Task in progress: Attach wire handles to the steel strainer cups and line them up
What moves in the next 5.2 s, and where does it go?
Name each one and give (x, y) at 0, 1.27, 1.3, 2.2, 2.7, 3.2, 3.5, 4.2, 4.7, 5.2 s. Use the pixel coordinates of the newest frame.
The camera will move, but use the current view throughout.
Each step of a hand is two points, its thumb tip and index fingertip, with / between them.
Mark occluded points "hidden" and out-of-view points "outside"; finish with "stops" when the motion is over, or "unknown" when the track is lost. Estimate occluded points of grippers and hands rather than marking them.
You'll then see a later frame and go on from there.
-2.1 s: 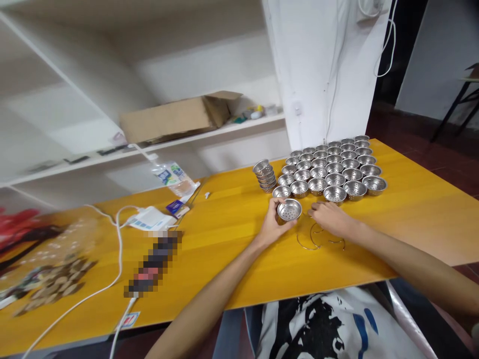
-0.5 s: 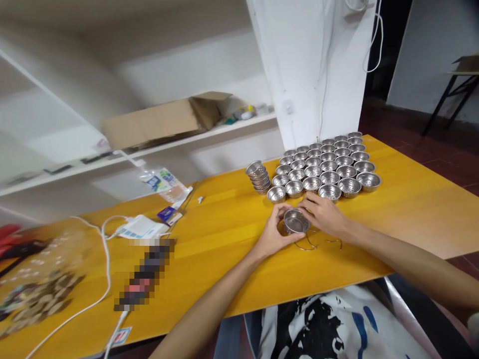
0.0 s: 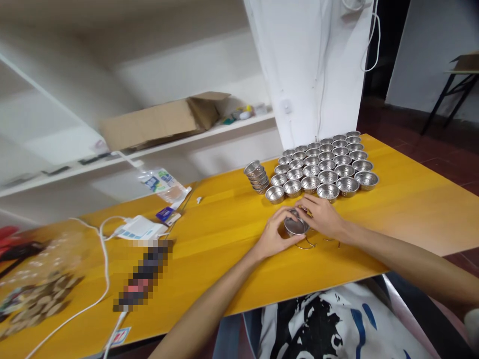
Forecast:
steel strainer cup: (296, 223) (286, 224) (286, 224) (284, 223) (288, 220) (291, 219) (304, 204) (307, 200) (306, 196) (306, 196)
curved wire handle: (295, 212) (289, 221) (289, 222) (289, 220) (291, 214) (294, 208) (304, 199) (307, 197) hidden hidden
left hand: (306, 236)/(296, 222) (301, 238)/(296, 220) (301, 238)/(296, 220) (301, 235)/(294, 221) (300, 228)/(293, 212) (303, 228)/(294, 213) (299, 221)/(290, 196) (263, 202)/(264, 197) (258, 172)/(253, 174) (258, 178)/(246, 179)
right hand: (297, 209)/(294, 209) (286, 229)/(297, 230) (286, 229)/(297, 230) (285, 227)/(293, 228) (292, 214)/(291, 212) (298, 216)/(295, 206) (305, 197)/(300, 195) (308, 188)/(304, 181) (305, 230)/(303, 232) (301, 231)/(302, 231)

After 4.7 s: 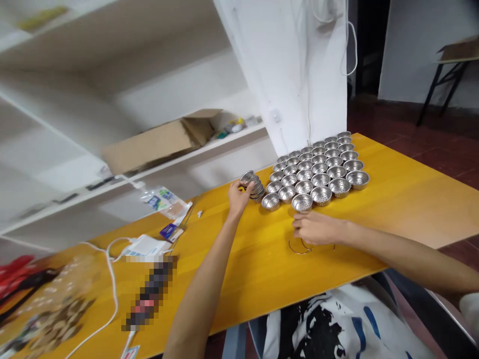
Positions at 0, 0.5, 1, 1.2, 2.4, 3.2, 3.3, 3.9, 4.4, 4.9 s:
steel strainer cup: (247, 179) (244, 181) (285, 218) (287, 221) (286, 224) (290, 229) (292, 230) (284, 229) (286, 230) (285, 220)
curved wire handle: hidden (295, 234) (294, 207) (295, 209) (294, 216) (293, 219) (293, 221) (289, 223) (290, 224) (289, 209)
left hand: (254, 181)/(249, 185) (253, 189)/(242, 190) (296, 227)/(280, 206) (301, 230)/(285, 210) (301, 230)/(283, 219) (304, 238)/(296, 221) (303, 241)/(297, 221) (304, 239)/(284, 227) (303, 239)/(285, 229) (299, 230)/(283, 224)
right hand: (302, 235)/(301, 237) (299, 236)/(300, 236) (298, 205)/(293, 206) (298, 206)/(294, 210) (298, 210)/(295, 215) (295, 213)/(289, 215) (291, 214)/(287, 218) (287, 227)/(294, 226) (285, 232)/(296, 230) (295, 216)/(290, 202)

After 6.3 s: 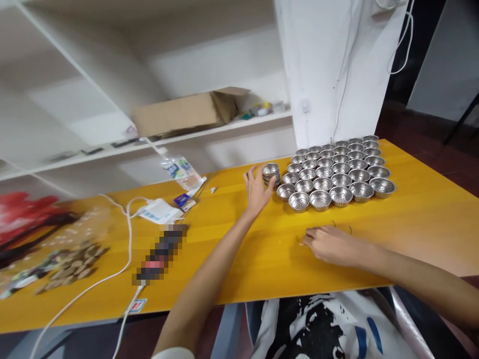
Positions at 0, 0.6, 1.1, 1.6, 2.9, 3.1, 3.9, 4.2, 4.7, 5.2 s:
steel strainer cup: (270, 171) (264, 167) (306, 216) (305, 218) (303, 226) (304, 228) (303, 230) (307, 230) (305, 233) (301, 232)
curved wire handle: (303, 240) (301, 224) (312, 205) (313, 206) (306, 221) (307, 224) (306, 228) (308, 227) (308, 231) (304, 229)
left hand: (274, 177)/(269, 168) (277, 177)/(263, 178) (317, 237)/(299, 201) (316, 235)/(301, 205) (314, 239)/(313, 221) (313, 242)/(312, 223) (313, 245)/(313, 227) (314, 246)/(312, 226) (311, 252)/(314, 230) (309, 246)/(310, 227)
right hand: (314, 244)/(308, 245) (305, 222)/(306, 225) (317, 202)/(316, 206) (321, 204)/(320, 212) (309, 226)/(309, 224) (309, 229)/(311, 231) (307, 240)/(314, 240) (308, 232)/(314, 234) (314, 243)/(310, 236) (305, 238)/(311, 233)

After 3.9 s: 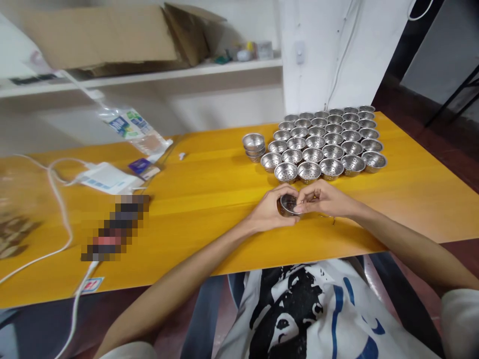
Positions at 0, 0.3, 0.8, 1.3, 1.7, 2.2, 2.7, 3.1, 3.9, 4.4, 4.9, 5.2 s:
steel strainer cup: (289, 204) (297, 204) (294, 206) (288, 205) (285, 203) (285, 204) (280, 204) (283, 200) (263, 176) (265, 178) (267, 175) (267, 175)
steel strainer cup: (254, 142) (254, 142) (254, 142) (254, 142) (254, 142) (254, 142) (254, 142) (254, 142) (254, 142) (254, 142) (251, 141) (240, 137)
curved wire handle: (293, 202) (295, 201) (295, 205) (291, 203) (290, 201) (291, 199) (290, 200) (291, 193) (263, 173) (263, 175) hidden hidden
curved wire handle: hidden hidden hidden hidden hidden hidden hidden hidden hidden (307, 201) (300, 193) (300, 183)
left hand: (299, 219)/(300, 202) (300, 221)/(299, 200) (297, 226)/(301, 204) (295, 220)/(297, 201) (293, 218)/(295, 200) (293, 218)/(297, 197) (295, 219)/(298, 197) (302, 214)/(296, 190) (270, 187)/(266, 162) (268, 185)/(263, 155) (255, 146)/(248, 145) (246, 141)/(236, 141)
right hand: (293, 215)/(300, 214) (295, 207)/(301, 209) (301, 218)/(296, 211) (291, 212)/(297, 208) (289, 213)/(298, 206) (289, 209)/(302, 203) (292, 209)/(302, 202) (290, 195)/(299, 194) (304, 195)/(300, 195) (316, 200)/(312, 204) (305, 191)/(306, 193) (305, 182)/(303, 185)

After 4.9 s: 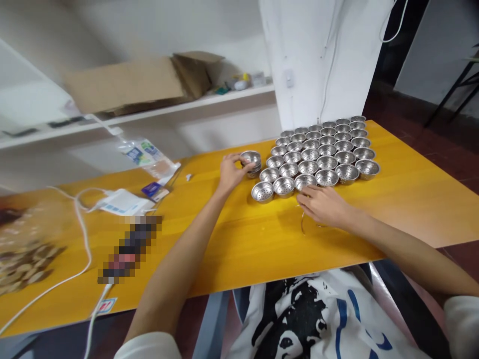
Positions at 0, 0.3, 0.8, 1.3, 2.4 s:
steel strainer cup: (250, 159) (240, 156) (284, 200) (289, 207) (284, 208)
curved wire handle: (298, 204) (296, 195) (290, 191) (292, 195) (286, 206)
left hand: (254, 163)/(247, 163) (245, 159)/(236, 160) (296, 217)/(280, 184) (299, 222)/(288, 195) (298, 222)/(291, 201)
right hand: (302, 202)/(304, 203) (301, 194)/(300, 196) (299, 192)/(294, 195) (299, 193)/(294, 197) (287, 212)/(299, 210)

